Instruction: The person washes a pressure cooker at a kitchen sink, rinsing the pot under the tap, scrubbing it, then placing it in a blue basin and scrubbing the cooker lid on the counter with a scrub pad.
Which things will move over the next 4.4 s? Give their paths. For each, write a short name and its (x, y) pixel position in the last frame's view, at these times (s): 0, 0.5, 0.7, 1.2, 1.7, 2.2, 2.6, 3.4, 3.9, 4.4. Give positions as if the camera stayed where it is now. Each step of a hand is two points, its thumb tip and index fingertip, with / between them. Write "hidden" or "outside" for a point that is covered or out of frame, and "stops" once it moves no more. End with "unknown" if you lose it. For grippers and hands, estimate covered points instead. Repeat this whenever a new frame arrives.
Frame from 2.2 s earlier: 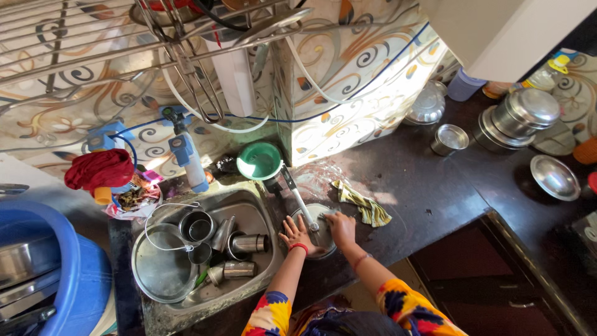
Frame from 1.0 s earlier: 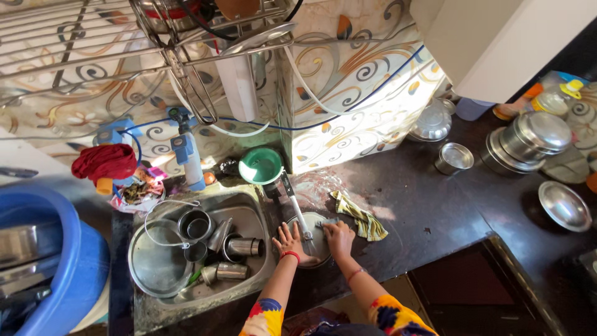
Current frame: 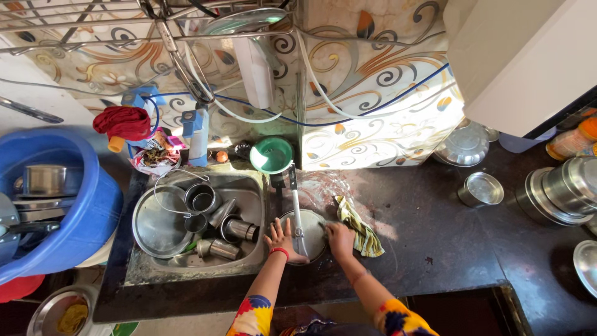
small dark scrub pad: (324, 226) (313, 206) (323, 224) (310, 223) (302, 222) (295, 236) (301, 239) (303, 210) (307, 236) (300, 217)
left hand: (307, 262)/(285, 216) (305, 263)/(285, 215) (306, 262)/(284, 216) (300, 261)/(281, 215) (290, 263)/(283, 213) (292, 260)/(285, 212) (294, 261)/(285, 211) stops
right hand: (325, 227)/(326, 224) (309, 208)/(310, 205) (324, 225)/(325, 223) (310, 228)/(311, 224) (300, 225)/(303, 220) (296, 237)/(296, 235) (300, 243)/(299, 239) (301, 212)/(302, 209) (305, 240)/(305, 236) (297, 218)/(297, 217)

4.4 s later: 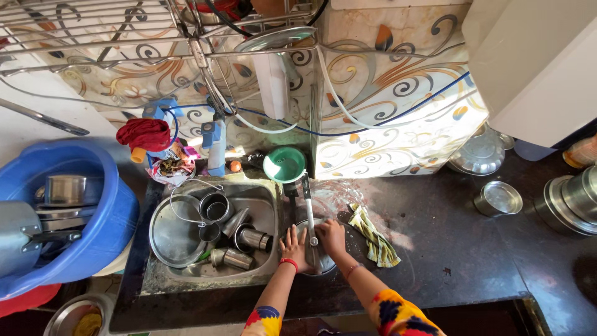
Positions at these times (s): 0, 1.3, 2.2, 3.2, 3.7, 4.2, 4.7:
steel pressure cooker lid with long handle: (313, 243) (309, 240) (311, 237) (316, 244) (333, 245) (311, 233) (308, 230)
small dark scrub pad: (318, 227) (318, 231) (319, 258) (350, 260) (376, 254) (346, 245) (331, 242)
left hand: (318, 271)/(303, 225) (311, 268)/(299, 221) (312, 266)/(300, 220) (316, 216)/(313, 215) (315, 238)/(310, 231) (297, 244)/(289, 243) (313, 248)/(301, 214)
right hand: (315, 228)/(315, 227) (318, 232)/(320, 231) (321, 257)/(326, 254) (350, 261)/(350, 258) (374, 246)/(373, 242) (347, 239)/(347, 236) (330, 239)/(333, 238)

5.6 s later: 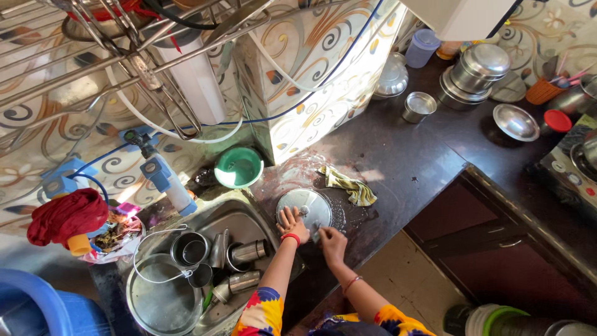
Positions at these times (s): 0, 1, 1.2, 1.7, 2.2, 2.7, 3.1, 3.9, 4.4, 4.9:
small dark scrub pad: (320, 233) (328, 227) (328, 224) (342, 206) (336, 195) (322, 188) (338, 209) (318, 199) (329, 207) (304, 211)
left hand: (309, 229)/(293, 205) (317, 215)/(293, 204) (317, 215)/(294, 204) (323, 224)/(301, 204) (324, 228)/(300, 207) (326, 228)/(299, 206) (323, 227)/(298, 205) (308, 228)/(297, 203) (320, 232)/(294, 208) (293, 254)/(279, 254)
right hand: (319, 230)/(322, 228) (332, 236)/(326, 232) (332, 239)/(326, 234) (346, 211)/(342, 210) (335, 196)/(335, 193) (319, 186)/(320, 184) (335, 209)/(333, 206) (320, 204)/(315, 202) (329, 207)/(325, 204) (307, 216)/(305, 214)

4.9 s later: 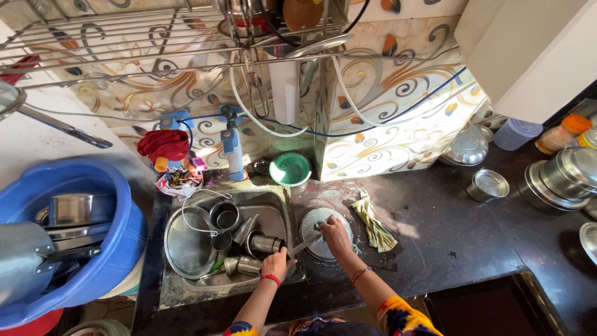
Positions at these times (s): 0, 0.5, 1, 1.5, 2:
small dark scrub pad: (320, 225) (320, 226) (333, 222) (320, 227) (320, 228)
right hand: (321, 230)/(320, 228) (321, 230)/(320, 225) (325, 225)/(330, 220) (315, 223)/(316, 222) (324, 230)/(320, 225)

